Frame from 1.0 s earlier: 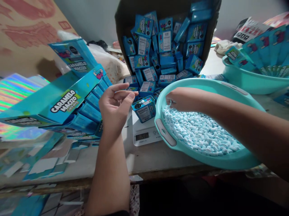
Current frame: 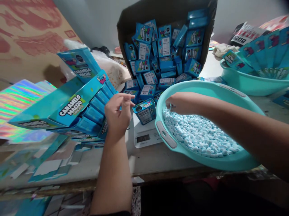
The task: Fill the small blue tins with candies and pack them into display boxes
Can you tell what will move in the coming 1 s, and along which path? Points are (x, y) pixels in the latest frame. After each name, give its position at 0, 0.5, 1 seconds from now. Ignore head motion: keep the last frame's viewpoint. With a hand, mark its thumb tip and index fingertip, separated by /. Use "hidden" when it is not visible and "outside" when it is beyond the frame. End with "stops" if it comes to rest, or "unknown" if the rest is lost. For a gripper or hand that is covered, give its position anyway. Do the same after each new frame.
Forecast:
left hand: (128, 96)/(136, 107) (115, 92)/(129, 102) (111, 90)/(127, 100)
right hand: (173, 110)/(170, 110) (174, 121)/(174, 118) (174, 120)/(175, 119)

